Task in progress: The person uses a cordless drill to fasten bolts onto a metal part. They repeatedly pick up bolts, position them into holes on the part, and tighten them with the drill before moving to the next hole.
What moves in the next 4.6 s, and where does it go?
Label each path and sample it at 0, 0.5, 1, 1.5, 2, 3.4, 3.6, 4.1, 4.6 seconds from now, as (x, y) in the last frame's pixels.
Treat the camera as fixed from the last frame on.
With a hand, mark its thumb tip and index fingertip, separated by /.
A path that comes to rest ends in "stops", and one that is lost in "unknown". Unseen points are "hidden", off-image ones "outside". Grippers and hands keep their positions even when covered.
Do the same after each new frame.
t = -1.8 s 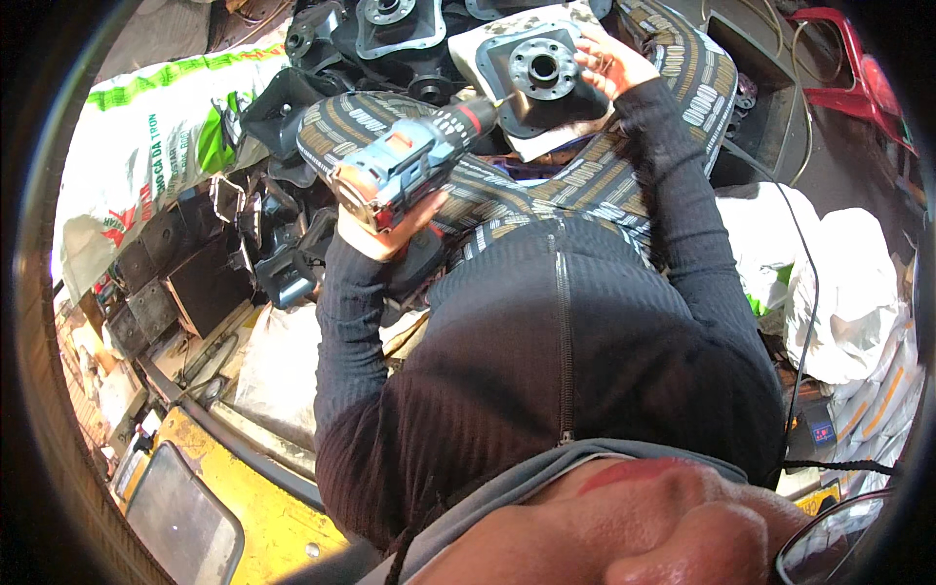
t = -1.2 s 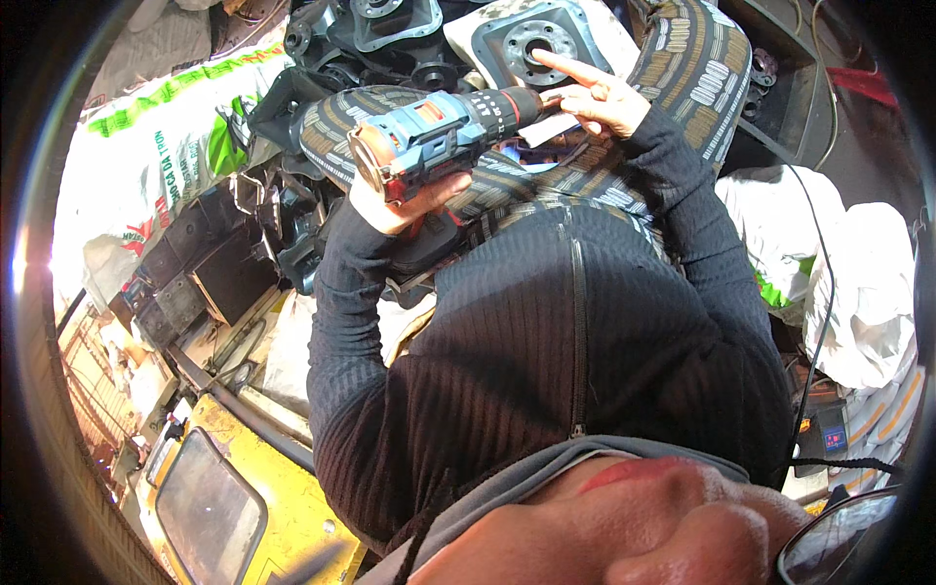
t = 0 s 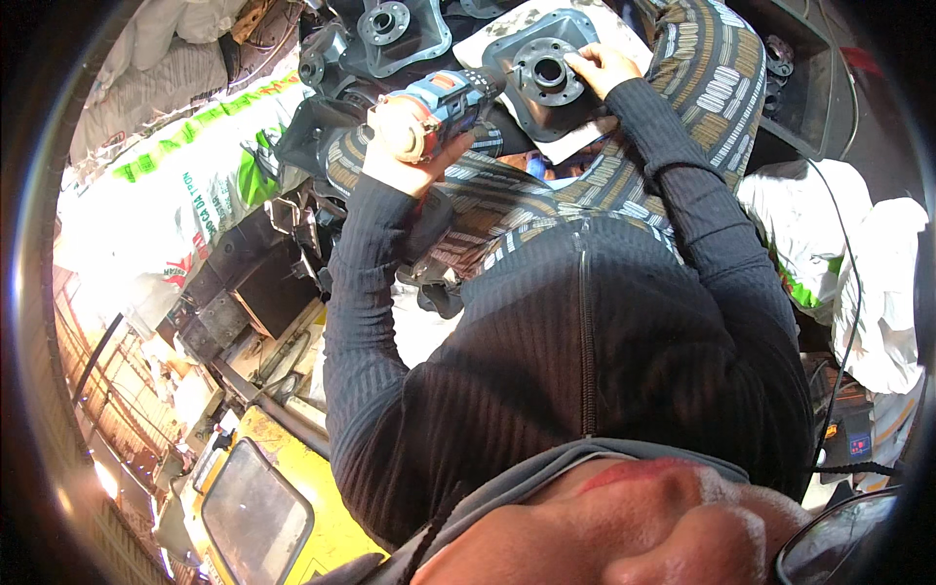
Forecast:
blue and red cordless drill: (431, 113) (426, 92) (417, 83) (424, 83) (451, 97) (485, 152) (498, 170) (455, 89) (469, 71)
black plastic horn with round flange: (546, 78) (542, 68) (543, 67) (544, 68) (545, 73) (547, 58) (547, 58) (547, 64) (554, 65)
left hand: (464, 149)/(437, 118) (457, 125)/(449, 74) (459, 116)/(448, 82) (462, 99)/(448, 81) (463, 123)/(450, 94) (515, 190)/(522, 132) (513, 207)/(505, 120) (492, 129)/(471, 80) (488, 101)/(485, 67)
right hand: (564, 59)/(578, 55) (548, 53)/(555, 49) (545, 50)/(552, 47) (559, 56)/(571, 54) (563, 64)/(577, 62) (594, 71)/(585, 53) (585, 77)/(576, 60) (568, 51)/(573, 43) (557, 62)/(555, 56)

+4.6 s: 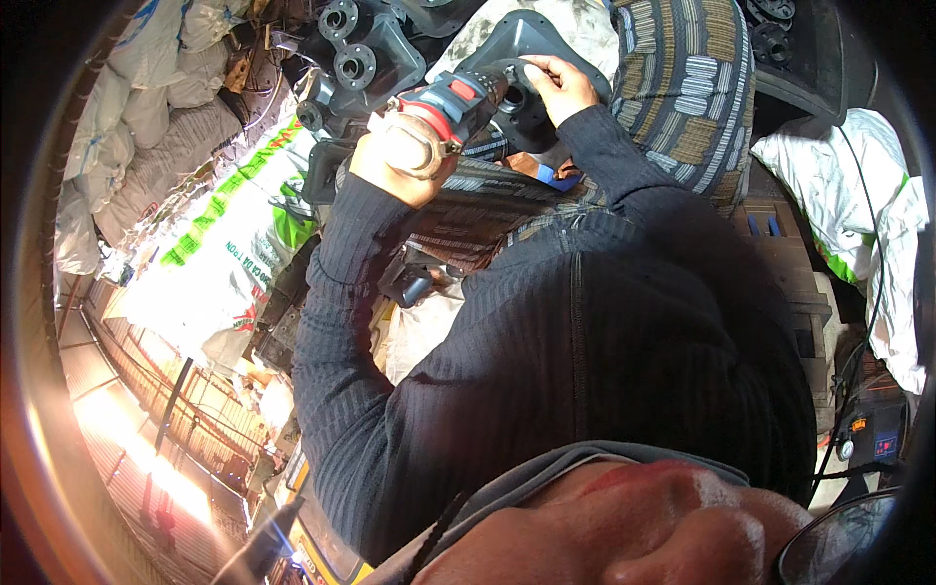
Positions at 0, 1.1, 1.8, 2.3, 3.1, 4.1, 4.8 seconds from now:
blue and red cordless drill: (440, 116) (539, 230) (521, 227) stops
black plastic horn with round flange: (529, 73) (529, 47) outside outside (505, 83) stops
handful of silver screws: hidden hidden hidden hidden (563, 224) hidden (515, 163)
left hand: (454, 163)/(442, 127) (513, 275)/(497, 228) (573, 231)/(554, 234) (572, 225)/(555, 225) (566, 226)/(557, 222) (475, 290)/(475, 278) (511, 186)/(502, 150)
right hand: (530, 72)/(527, 64) (546, 17)/(545, 4) outside outside outside (348, 266)/(359, 270) (495, 114)/(462, 132)

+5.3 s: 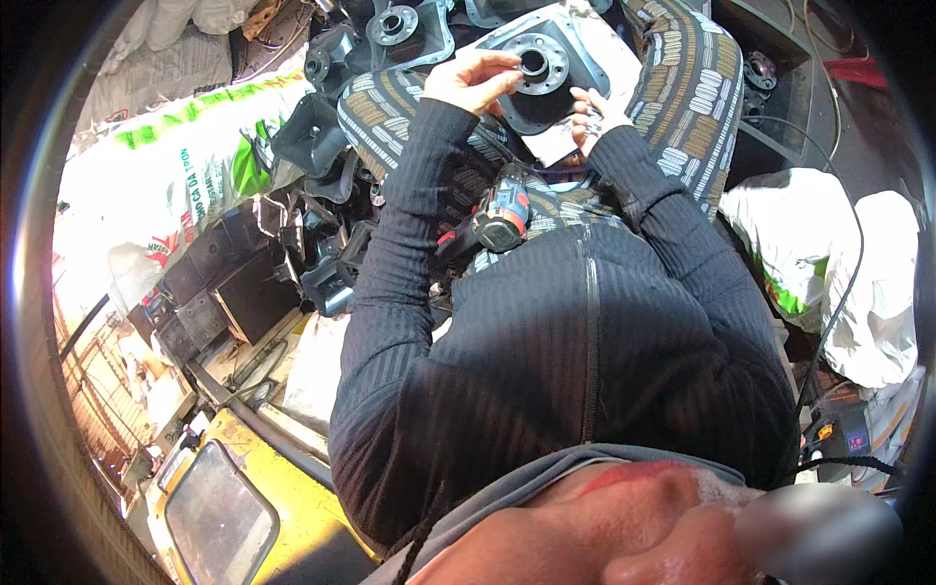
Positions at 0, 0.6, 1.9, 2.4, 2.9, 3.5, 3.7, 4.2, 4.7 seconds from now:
blue and red cordless drill: (500, 214) (500, 214) (500, 214) (500, 214) (500, 214) (500, 214) (500, 214) (444, 167) (440, 121)
left hand: (520, 78)/(522, 62) (557, 70)/(558, 61) (580, 123)/(586, 107) (373, 127)/(368, 127) (467, 99)/(468, 87) (532, 95)/(525, 83) (499, 128)/(492, 96) (467, 191)/(465, 163) (458, 145)/(456, 100)
right hand: (585, 85)/(566, 87) (599, 86)/(570, 83) (579, 88)/(556, 94) (592, 75)/(575, 74) (580, 52)/(570, 54) (557, 76)/(561, 61) (551, 78)/(553, 65) (549, 80)/(550, 73) (545, 82)/(549, 76)

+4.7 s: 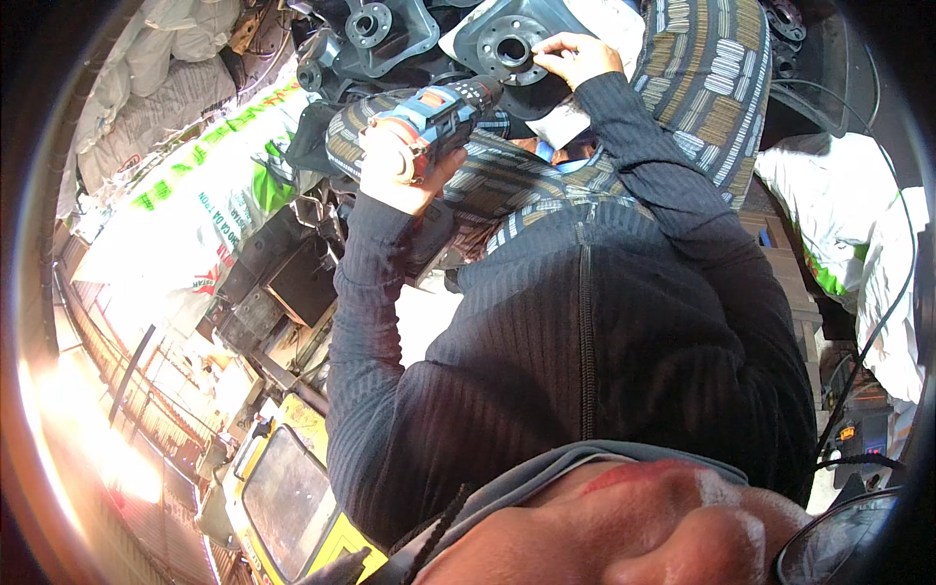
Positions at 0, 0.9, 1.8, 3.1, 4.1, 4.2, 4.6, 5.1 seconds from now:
blue and red cordless drill: (431, 126) (433, 118) (448, 98) (484, 91) (492, 222) stops
black plastic horn with round flange: (519, 53) (520, 51) (517, 52) (525, 31) (443, 60) (371, 104) hidden hidden
left hand: (449, 157)/(436, 113) (437, 160)/(430, 135) (476, 135)/(458, 101) (488, 126)/(477, 92) (456, 189)/(421, 148) (425, 173)/(386, 135) (308, 192)/(312, 188) (340, 118)/(312, 125)
right hand: (538, 59)/(542, 50) (536, 64)/(539, 53) (534, 60)/(538, 50) (534, 39)/(544, 48) outside outside (470, 51)/(453, 54) (512, 57)/(491, 41)

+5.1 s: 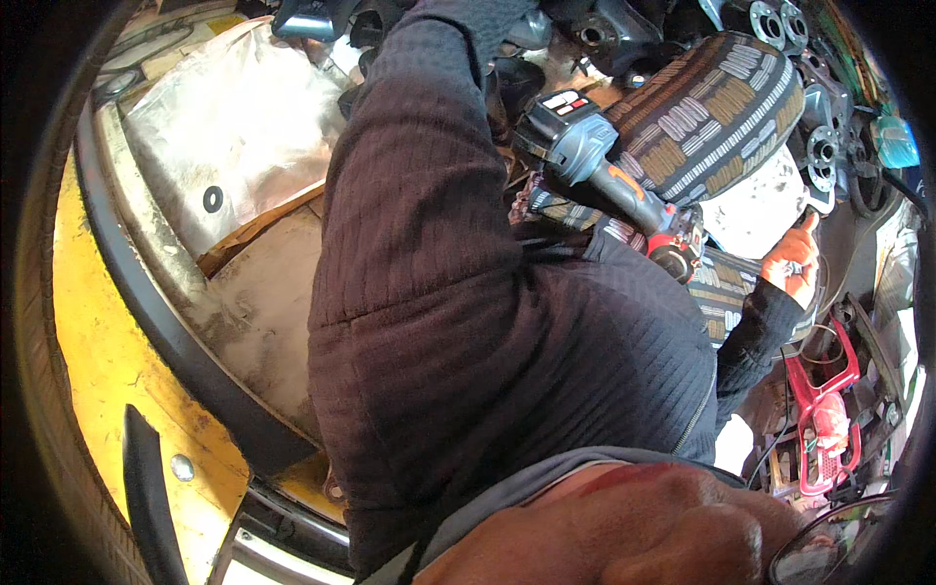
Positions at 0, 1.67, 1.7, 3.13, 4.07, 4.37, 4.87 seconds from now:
blue and red cordless drill: (617, 183) (617, 183) (617, 183) (617, 183) (633, 195) (676, 174) (753, 219)
black plastic horn: hidden (725, 161) (728, 161) (768, 195) (779, 214) stops
left hand: outside (726, 116)/(747, 98) (726, 117)/(748, 100) (750, 172)/(739, 165) (609, 211)/(669, 171) (673, 217)/(709, 187) (741, 261)/(776, 258)
right hand: (807, 250)/(806, 217) (756, 262)/(755, 266) (757, 262)/(755, 266) (757, 202)/(759, 202) (767, 255)/(764, 225) (774, 250)/(773, 220) (777, 253)/(769, 221)

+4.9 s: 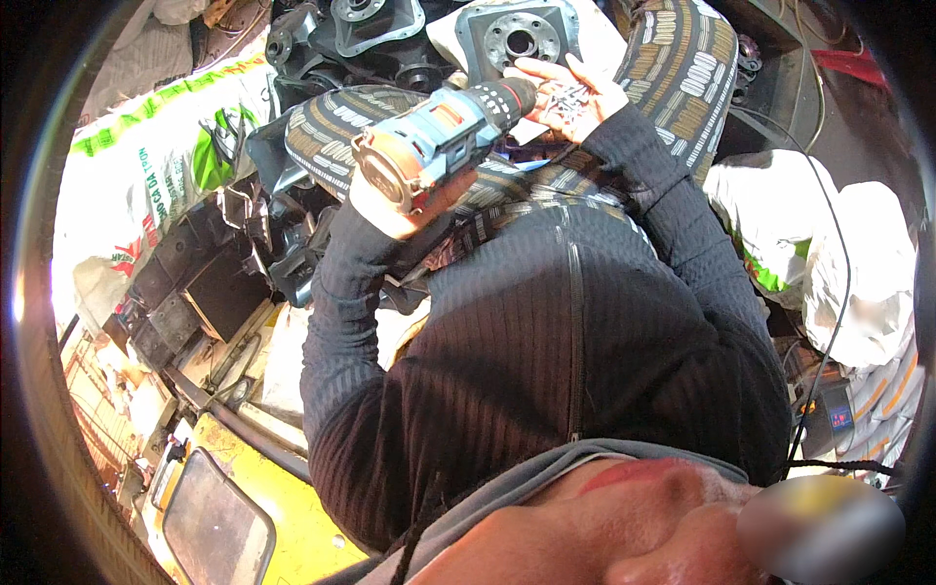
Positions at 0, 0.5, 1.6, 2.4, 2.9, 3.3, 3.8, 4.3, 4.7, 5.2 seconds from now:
blue and red cordless drill: (439, 140) (447, 139) (431, 163) (418, 49) (422, 23) (425, 17) (421, 25) (436, 43) (422, 73) (458, 130)
handful of silver screws: (567, 101) (564, 105) hidden hidden hidden hidden hidden hidden (585, 77) (573, 97)
left hand: (459, 178)/(458, 135) (466, 179)/(462, 134) (442, 203)/(446, 156) (428, 88)/(429, 52) (424, 66)/(421, 16) (431, 58)/(426, 9) (428, 71)/(424, 41) (428, 82)/(428, 57) (447, 120)/(448, 77) (484, 172)/(477, 128)
right hand: (573, 57)/(519, 68) (563, 60)/(514, 69) (538, 90)/(519, 93) (541, 50)/(540, 60) (533, 44)/(531, 52) (528, 39)/(528, 47) (533, 57)/(538, 66) (536, 63)/(542, 70) (583, 46)/(563, 41) (581, 51)/(530, 54)

